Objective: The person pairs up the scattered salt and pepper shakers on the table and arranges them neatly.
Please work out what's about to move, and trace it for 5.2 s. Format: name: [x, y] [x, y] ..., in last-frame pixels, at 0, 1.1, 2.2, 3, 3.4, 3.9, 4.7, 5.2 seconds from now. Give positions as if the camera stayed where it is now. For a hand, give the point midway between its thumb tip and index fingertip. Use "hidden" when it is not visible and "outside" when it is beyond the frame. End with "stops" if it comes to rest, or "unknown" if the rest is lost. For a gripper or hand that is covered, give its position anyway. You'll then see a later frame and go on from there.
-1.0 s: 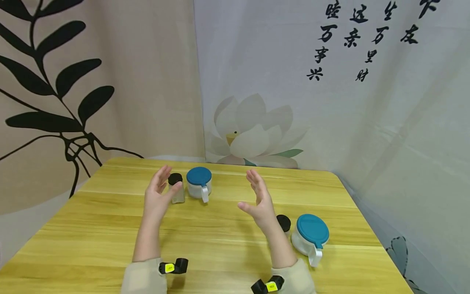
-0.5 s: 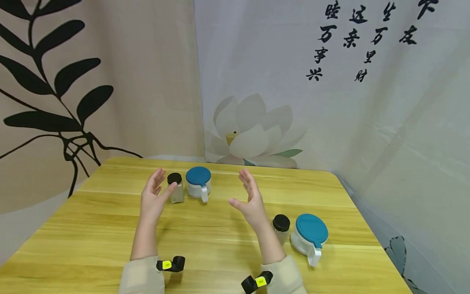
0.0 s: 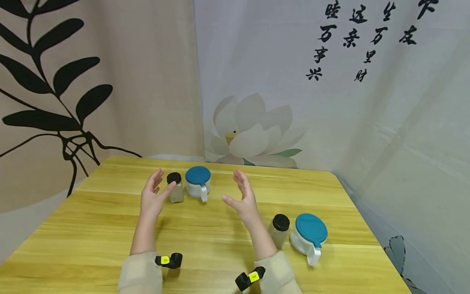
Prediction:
right hand: [226, 181] [217, 178] [208, 177] [203, 175] [202, 176] stops

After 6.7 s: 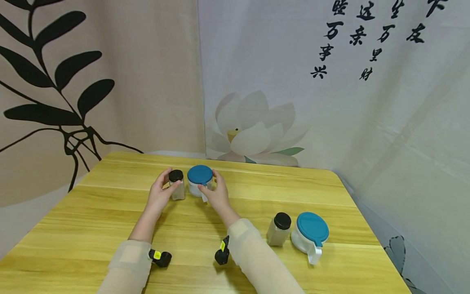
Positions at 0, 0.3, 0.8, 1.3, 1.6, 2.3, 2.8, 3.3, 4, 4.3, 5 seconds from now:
white seasoning pot with blue lid: [200, 180] [200, 180] [200, 181] [200, 181] [200, 182] [202, 184] [202, 185] [202, 187] [205, 189] stops

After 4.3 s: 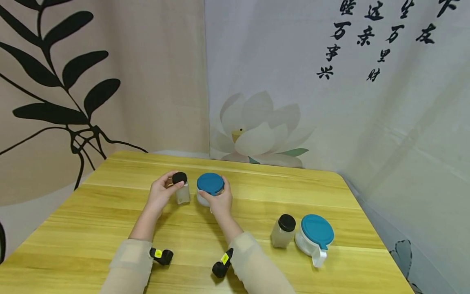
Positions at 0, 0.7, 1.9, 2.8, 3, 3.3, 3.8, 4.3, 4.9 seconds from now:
clear shaker with black cap: [181, 188] [182, 187] [188, 191] [194, 197] [194, 198] [196, 200] [196, 203] [197, 206] [197, 211]
white seasoning pot with blue lid: [210, 189] [212, 188] [221, 194] [227, 199] [228, 200] [229, 202] [231, 206] [231, 209] [231, 214]
left hand: [178, 176] [179, 176] [185, 180] [190, 185] [191, 187] [193, 189] [193, 192] [195, 195] [195, 201]
right hand: [207, 182] [209, 181] [218, 186] [224, 191] [225, 193] [226, 194] [228, 198] [228, 202] [228, 206]

